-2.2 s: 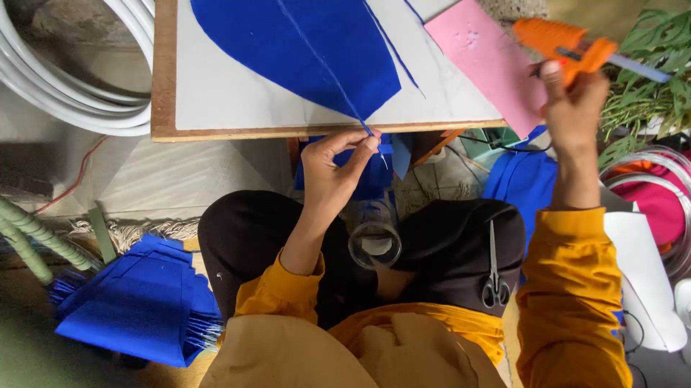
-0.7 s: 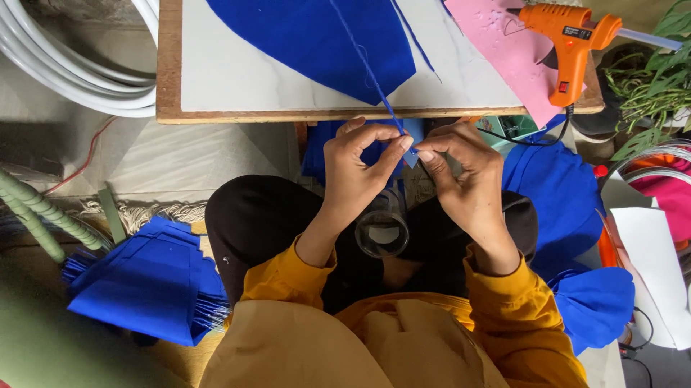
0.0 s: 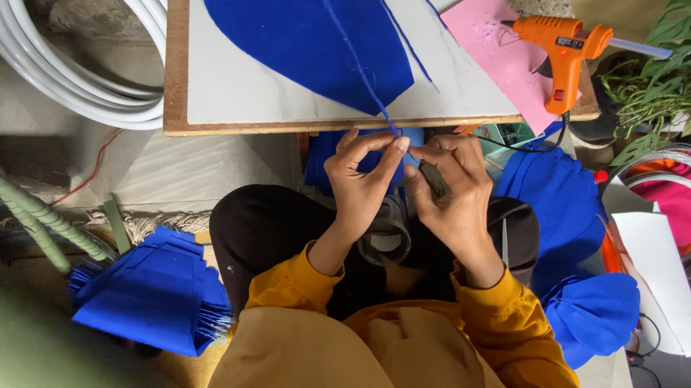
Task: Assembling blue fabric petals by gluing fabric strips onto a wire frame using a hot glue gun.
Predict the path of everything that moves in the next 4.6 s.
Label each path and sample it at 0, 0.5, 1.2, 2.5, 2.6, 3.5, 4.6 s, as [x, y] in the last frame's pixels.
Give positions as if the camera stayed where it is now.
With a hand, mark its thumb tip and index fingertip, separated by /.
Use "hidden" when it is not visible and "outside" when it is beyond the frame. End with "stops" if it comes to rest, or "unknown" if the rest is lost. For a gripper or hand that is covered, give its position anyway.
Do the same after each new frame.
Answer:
blue fabric-wrapped wire: [361, 68] [343, 67] [358, 78] [364, 79] [339, 73] [339, 68] [307, 63]
left hand: [404, 141]/[402, 138] [402, 140]/[402, 138] [409, 155]/[404, 153] [410, 146]/[398, 149] [402, 142]/[392, 150] [405, 148]/[393, 153] [409, 153]/[405, 157]
right hand: [407, 162]/[411, 151] [418, 156]/[408, 147] [421, 174]/[413, 168] [411, 175]/[409, 166] [411, 176]/[402, 163] [429, 178]/[427, 159] [444, 168]/[435, 157]

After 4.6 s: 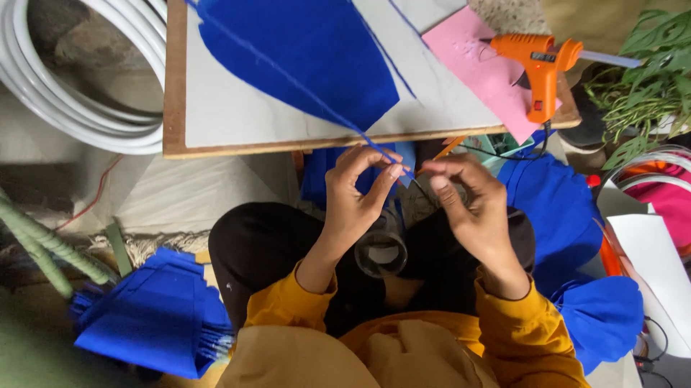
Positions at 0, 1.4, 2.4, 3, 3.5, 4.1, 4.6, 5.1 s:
orange hot glue gun: [540, 59] [540, 59] [523, 172] [478, 197] [479, 199] [476, 200] [490, 199] [541, 56]
blue fabric-wrapped wire: [297, 84] [301, 84] [239, 99] [213, 124] [212, 123] [215, 131] [216, 127] [231, 116]
left hand: [398, 164]/[395, 167] [389, 158]/[383, 157] [378, 156]/[372, 155] [384, 162]/[380, 149] [385, 163]/[382, 152] [387, 166]/[386, 155] [385, 162]/[381, 151] [380, 160]/[376, 160]
right hand: [434, 176]/[425, 166] [556, 90]/[599, 71] [506, 184]/[508, 154] [465, 212]/[475, 196] [466, 214]/[481, 200] [464, 215]/[478, 204] [476, 213]/[484, 197] [528, 77]/[529, 68]

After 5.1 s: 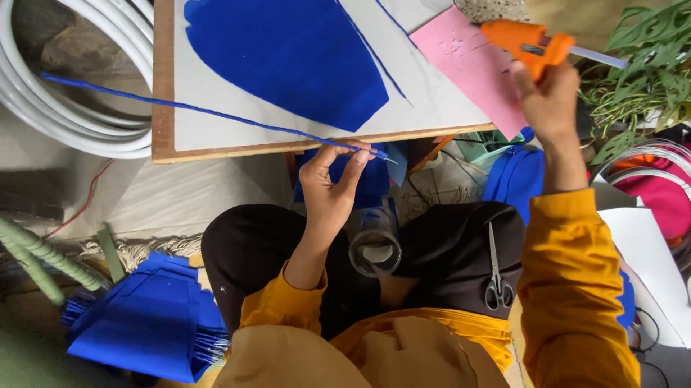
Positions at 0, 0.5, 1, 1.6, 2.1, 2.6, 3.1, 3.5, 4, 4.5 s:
orange hot glue gun: [529, 46] [514, 49] stops
blue fabric-wrapped wire: [216, 113] [225, 109] [253, 95] [304, 99] [326, 100] [285, 85] [206, 114] [216, 131] [192, 153] [202, 132]
left hand: [369, 155]/[366, 156] [375, 155]/[375, 150] [385, 161]/[390, 164] [389, 167]/[395, 170] [388, 163]/[391, 171] [384, 155]/[383, 157] [360, 151]/[353, 154] [355, 152]/[355, 153] [373, 161]/[380, 162] [378, 164]/[374, 174]
right hand: [518, 69]/[519, 60] [548, 106]/[550, 93] [413, 171]/[403, 175] [408, 178]/[404, 181] [407, 177]/[406, 181] [422, 172]/[396, 163] [385, 182]/[357, 159] [394, 208]/[402, 207] [406, 162]/[409, 156] [396, 159]/[396, 161]

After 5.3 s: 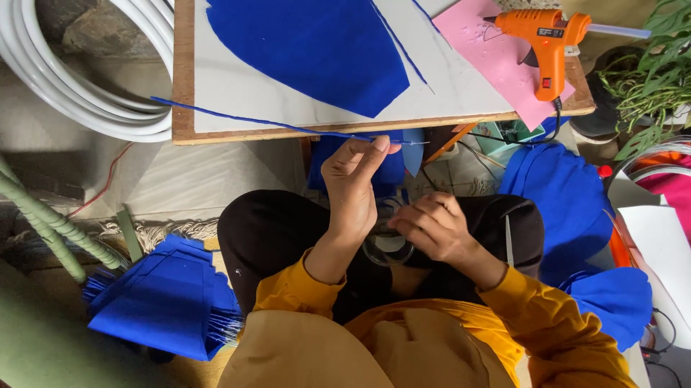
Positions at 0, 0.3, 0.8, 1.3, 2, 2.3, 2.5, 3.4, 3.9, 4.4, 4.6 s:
blue fabric-wrapped wire: [281, 125] [258, 121] [269, 108] [304, 85] [265, 80] [290, 83] [297, 82] [360, 86] [380, 90] [382, 98] [383, 99]
left hand: [385, 145]/[386, 156] [399, 150]/[401, 157] [413, 156]/[418, 154] [421, 157]/[414, 163] [401, 142]/[399, 150] [405, 148]/[404, 151] [405, 148]/[404, 154] [419, 167]/[416, 168] [433, 178]/[433, 163] [425, 159]/[425, 176] [424, 160]/[423, 178]
right hand: [388, 217]/[398, 223] [460, 203]/[452, 205] [460, 163]/[456, 153] [428, 155]/[435, 162] [440, 193]/[440, 198] [448, 202]/[447, 199] [461, 198]/[460, 200] [470, 186]/[459, 171] [433, 195]/[435, 187] [430, 203]/[429, 195] [428, 207]/[428, 200]

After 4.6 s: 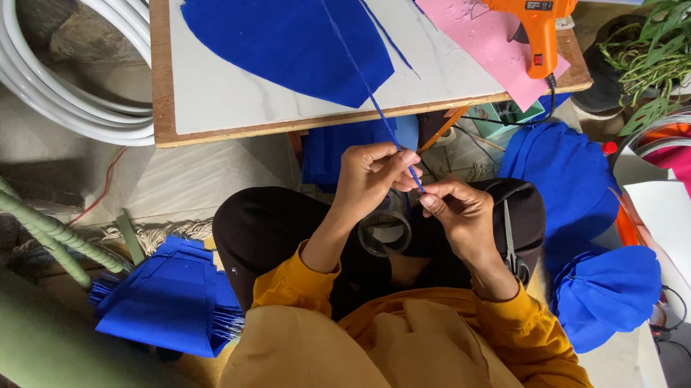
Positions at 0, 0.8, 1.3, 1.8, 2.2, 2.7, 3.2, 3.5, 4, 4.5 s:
blue fabric-wrapped wire: [368, 89] [361, 99] [481, 82] [432, 25] [374, 8] [377, 22] stops
blue fabric-wrapped wire: [418, 6] [418, 6] [418, 6] [418, 6] [418, 6] [418, 6] outside outside [385, 18] [380, 21]
left hand: [414, 151]/[414, 169] [385, 132]/[384, 120] [379, 344]/[382, 352] [355, 325]/[366, 325] [357, 276]/[364, 273] [361, 254]/[368, 253] [343, 239]/[353, 240] [344, 237]/[351, 239] [352, 240]/[358, 238] [347, 237]/[354, 235]
right hand: [423, 198]/[423, 191] [419, 206]/[418, 204] [477, 177]/[479, 169] [452, 72]/[456, 61] [425, 62]/[421, 53] [422, 56]/[420, 42] outside [407, 7]/outside [410, 32]/[416, 28] [405, 29]/[412, 24]

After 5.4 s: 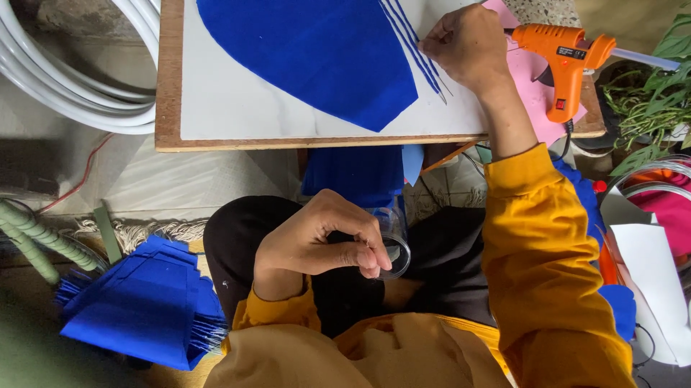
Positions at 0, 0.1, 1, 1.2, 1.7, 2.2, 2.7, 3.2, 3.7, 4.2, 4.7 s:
orange hot glue gun: [566, 54] [566, 54] [566, 54] [566, 54] [566, 54] [566, 54] [566, 54] [620, 53] [541, 178] [503, 195] [501, 199]
blue fabric-wrapped wire: [418, 40] [419, 40] [475, 89] [481, 91] [477, 94] [473, 89] [427, 66] [427, 63] [413, 78] [422, 82] [431, 80]
left hand: [378, 269]/[381, 267] [379, 267]/[384, 265] [431, 174]/[438, 162] [430, 175]/[437, 164] [431, 177]/[438, 166] [429, 174]/[435, 158] [400, 165]/[399, 154] stops
right hand: [428, 45]/[435, 40] [429, 44]/[436, 41] [459, 118]/[457, 116] [462, 118]/[463, 103] [463, 116]/[464, 101] [459, 116]/[460, 101] [548, 84]/[603, 57] [583, 73]/[577, 72] [511, 191]/[502, 185] [479, 199]/[483, 203] [477, 203]/[487, 201]

